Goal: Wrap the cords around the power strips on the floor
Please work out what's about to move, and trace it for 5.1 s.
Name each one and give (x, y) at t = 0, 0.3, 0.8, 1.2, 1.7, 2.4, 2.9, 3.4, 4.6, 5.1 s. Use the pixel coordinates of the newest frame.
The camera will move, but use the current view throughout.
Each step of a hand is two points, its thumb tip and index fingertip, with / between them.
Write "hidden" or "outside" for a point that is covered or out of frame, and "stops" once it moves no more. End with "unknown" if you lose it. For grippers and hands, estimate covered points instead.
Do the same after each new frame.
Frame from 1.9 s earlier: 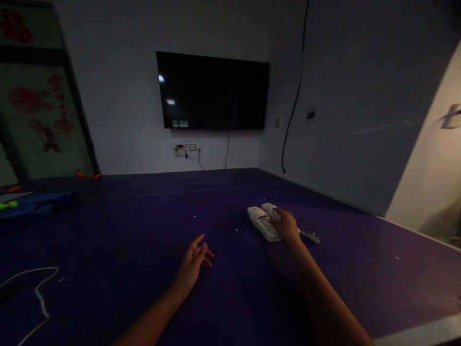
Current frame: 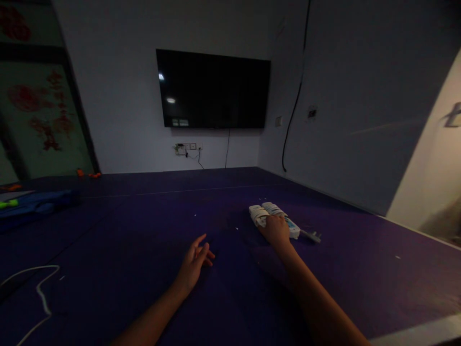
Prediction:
left hand: (207, 242)/(205, 236) (207, 243)/(206, 236) (208, 243)/(207, 237) (208, 243)/(207, 236) (200, 249)/(210, 250) (204, 246)/(211, 251) stops
right hand: (261, 225)/(267, 225) (259, 225)/(266, 224) (258, 226)/(264, 223) (252, 217)/(256, 211) (193, 274)/(180, 257) (196, 270)/(184, 256) stops

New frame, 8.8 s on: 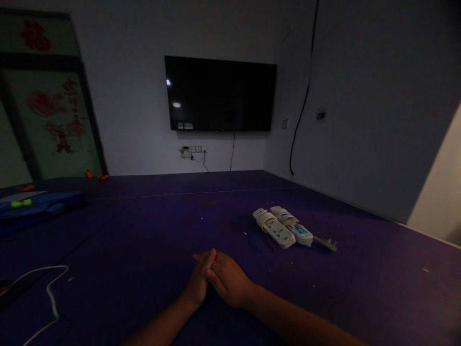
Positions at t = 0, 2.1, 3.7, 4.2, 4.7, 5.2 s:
left hand: (214, 252)/(221, 257) (213, 251)/(222, 256) (223, 260)/(229, 254) (227, 264)/(192, 229) (223, 261)/(215, 239) (225, 262)/(226, 251)
right hand: (205, 275)/(193, 263) (206, 276)/(192, 260) (204, 287)/(194, 258) (203, 282)/(196, 245) (203, 283)/(192, 256) (204, 282)/(194, 261)

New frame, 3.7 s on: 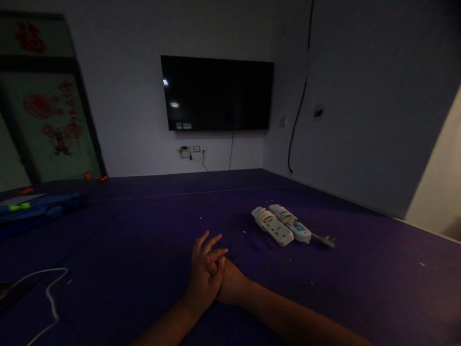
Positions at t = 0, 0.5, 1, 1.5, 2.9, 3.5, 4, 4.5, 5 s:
left hand: (221, 259)/(227, 252) (225, 263)/(190, 229) (222, 260)/(213, 238) (223, 261)/(224, 250) (224, 260)/(223, 248) (224, 261)/(201, 232) (227, 263)/(222, 245) (225, 261)/(229, 254) (215, 257)/(206, 233)
right hand: (203, 286)/(192, 258) (202, 281)/(195, 245) (202, 282)/(190, 256) (203, 281)/(193, 261) (204, 281)/(184, 275) (201, 282)/(186, 266) (201, 280)/(187, 267) (203, 281)/(190, 270) (218, 246)/(211, 232)

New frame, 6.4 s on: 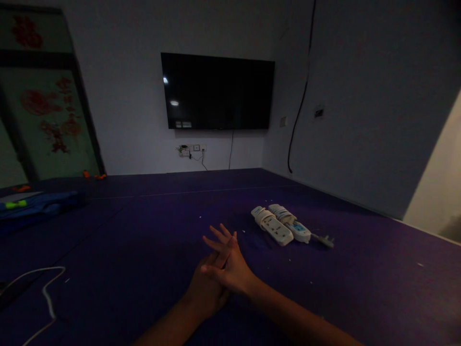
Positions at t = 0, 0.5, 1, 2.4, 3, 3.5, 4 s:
left hand: (232, 281)/(233, 244) (227, 282)/(218, 249) (228, 279)/(226, 244) (232, 293)/(243, 272) (236, 287)/(249, 266) (236, 298)/(243, 271) (231, 290)/(243, 268)
right hand: (202, 268)/(203, 239) (205, 271)/(193, 256) (202, 271)/(197, 248) (201, 278)/(192, 259) (200, 269)/(202, 247) (198, 274)/(191, 264) (198, 275)/(192, 263)

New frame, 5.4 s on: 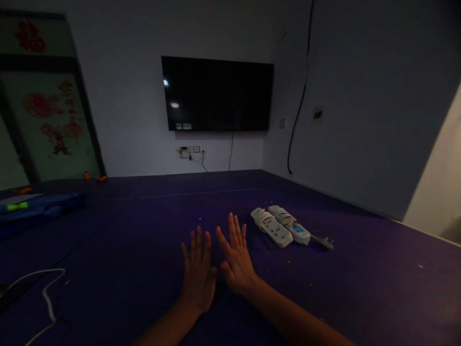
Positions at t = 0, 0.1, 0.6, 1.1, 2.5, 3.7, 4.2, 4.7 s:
white power strip with wrapped cord: (272, 227) (272, 227) (272, 227) (270, 225) (254, 206) (212, 248) (212, 252) (210, 252)
left hand: (219, 268)/(208, 237) (219, 267)/(208, 237) (222, 264)/(213, 235) (222, 261)/(214, 237) (220, 261)/(215, 239) (214, 253)/(201, 234) (213, 252)/(203, 235) (208, 250)/(206, 236)
right hand: (213, 264)/(214, 229) (213, 266)/(213, 229) (249, 225)/(251, 206) (259, 229)/(267, 211) (251, 215)/(259, 199) (216, 243)/(216, 230) (215, 246)/(217, 236) (212, 249)/(213, 237)

